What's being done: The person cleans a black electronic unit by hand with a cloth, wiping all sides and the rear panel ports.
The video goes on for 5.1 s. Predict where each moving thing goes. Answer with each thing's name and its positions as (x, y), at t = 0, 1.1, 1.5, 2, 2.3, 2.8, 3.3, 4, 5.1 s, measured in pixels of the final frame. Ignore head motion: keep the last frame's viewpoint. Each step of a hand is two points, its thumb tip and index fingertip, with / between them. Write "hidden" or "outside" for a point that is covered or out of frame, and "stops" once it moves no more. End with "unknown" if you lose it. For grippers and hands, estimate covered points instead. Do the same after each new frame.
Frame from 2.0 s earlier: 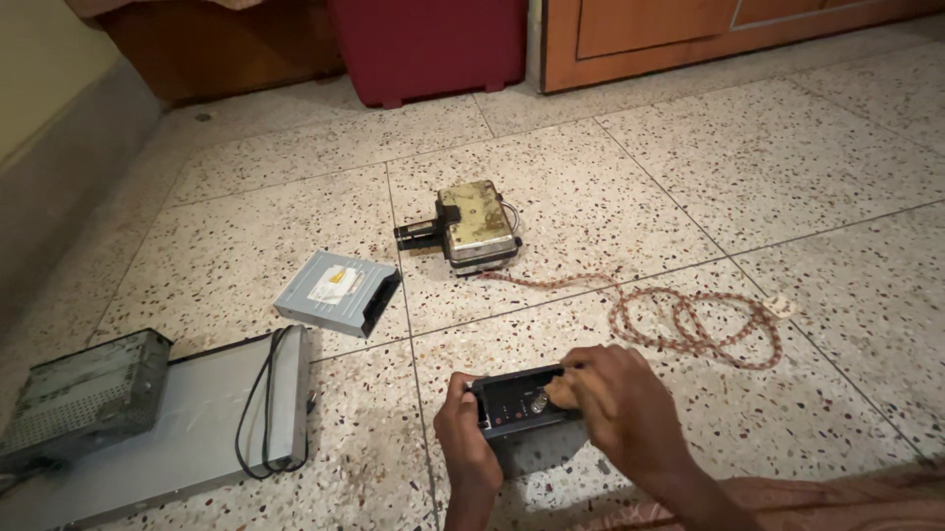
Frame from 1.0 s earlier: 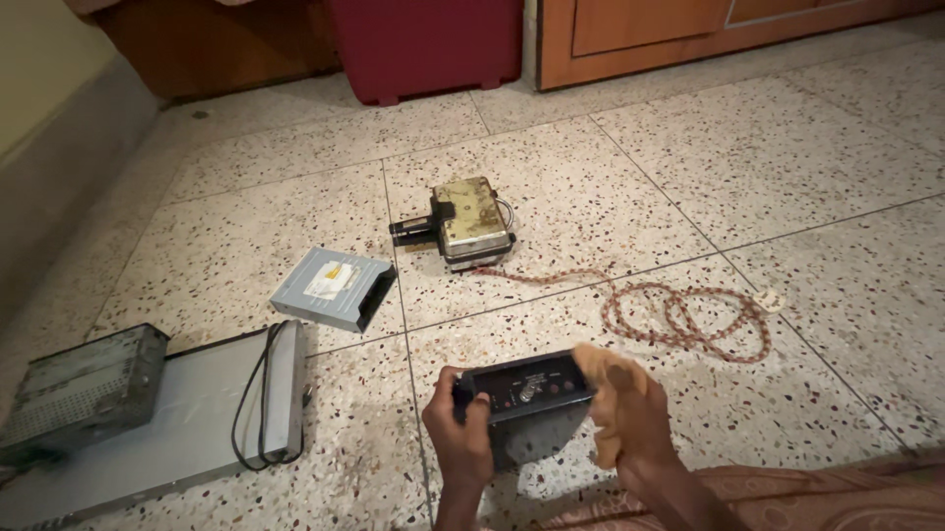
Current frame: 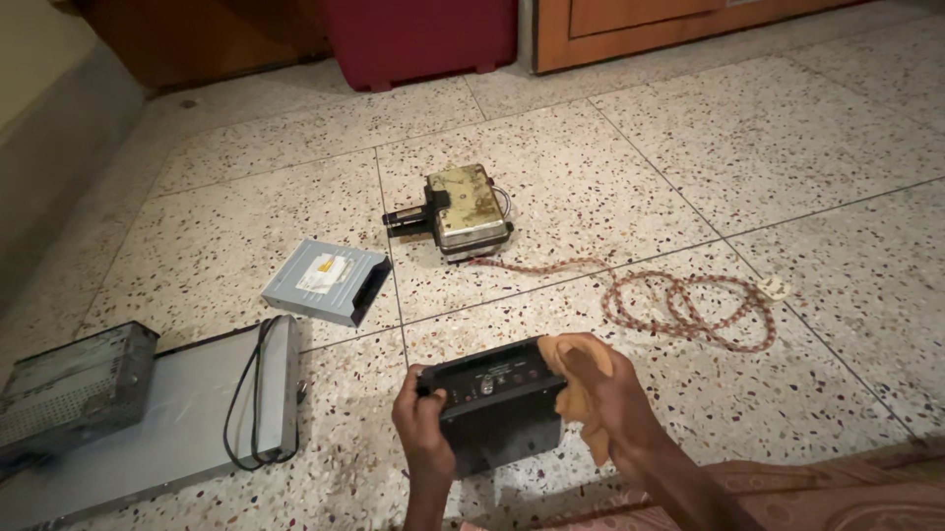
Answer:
orange cleaning cloth: (579, 389) (563, 455) (579, 416) (577, 399) (563, 463) (570, 407) (564, 368) (556, 359) (512, 375)
left hand: (434, 395)/(441, 372) (441, 395)/(436, 363) (438, 397)/(432, 367) (432, 397)/(437, 367) (433, 400)/(436, 368) (434, 393)/(440, 380) (426, 389)/(426, 359) (439, 388)/(443, 369) (456, 392)/(462, 385)
right hand: (569, 350)/(554, 355) (559, 414)/(549, 424) (561, 372)/(553, 376) (568, 359)/(551, 362) (561, 405)/(554, 402) (564, 370)/(555, 373) (568, 332)/(554, 327) (559, 321)/(549, 312) (522, 380)/(511, 369)

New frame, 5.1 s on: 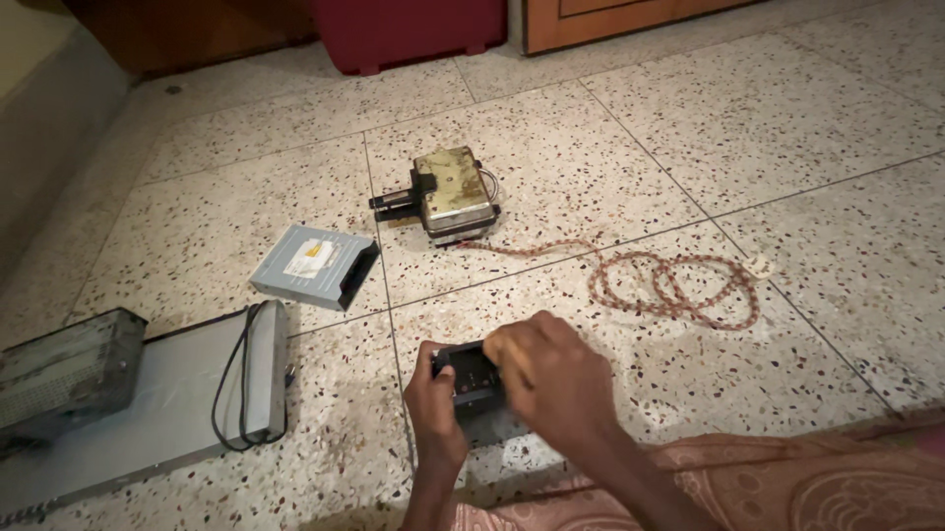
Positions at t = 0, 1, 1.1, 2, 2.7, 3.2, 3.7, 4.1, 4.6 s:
black electronic unit: (475, 386) (491, 371) (476, 381) (490, 374) (494, 371) (481, 382) (483, 381) (476, 380) (489, 374)
orange cleaning cloth: (502, 351) (465, 374) (509, 360) (483, 398) (476, 399) (508, 390) (558, 351) (512, 378) (482, 396)
left hand: (447, 368)/(454, 362) (430, 351)/(413, 336) (425, 350)/(413, 336) (441, 349)/(424, 334) (433, 347)/(418, 337) (435, 349)/(425, 335) (423, 354)/(417, 338) (429, 356)/(414, 340) (440, 356)/(427, 336)
right hand: (512, 356)/(501, 345) (470, 402)/(461, 370) (507, 377)/(508, 340) (476, 411)/(482, 369) (472, 404)/(475, 372) (494, 386)/(508, 360) (538, 357)/(550, 331) (499, 382)/(498, 350) (474, 404)/(472, 374)

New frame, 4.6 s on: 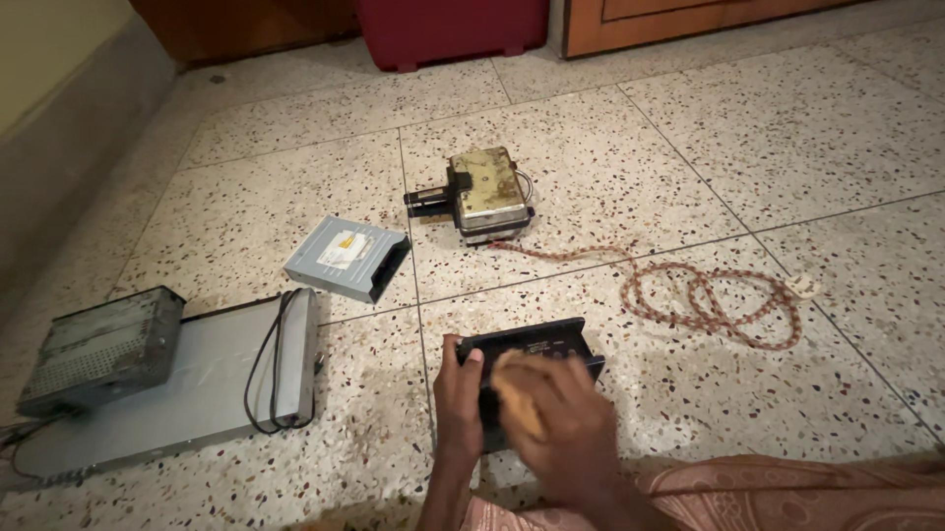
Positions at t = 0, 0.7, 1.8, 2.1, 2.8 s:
black electronic unit: (520, 375) (512, 387) (501, 370) (512, 377) (491, 370)
orange cleaning cloth: (517, 395) (556, 390) (608, 453) (601, 475) (583, 402)
left hand: (473, 353)/(459, 332) (478, 357)/(472, 333) (413, 346)/(462, 339) (432, 344)/(473, 339) (466, 333)/(463, 334)
right hand: (507, 403)/(509, 372) (533, 383)/(549, 356) (605, 373)/(569, 379) (582, 397)/(538, 392) (530, 360)/(537, 373)

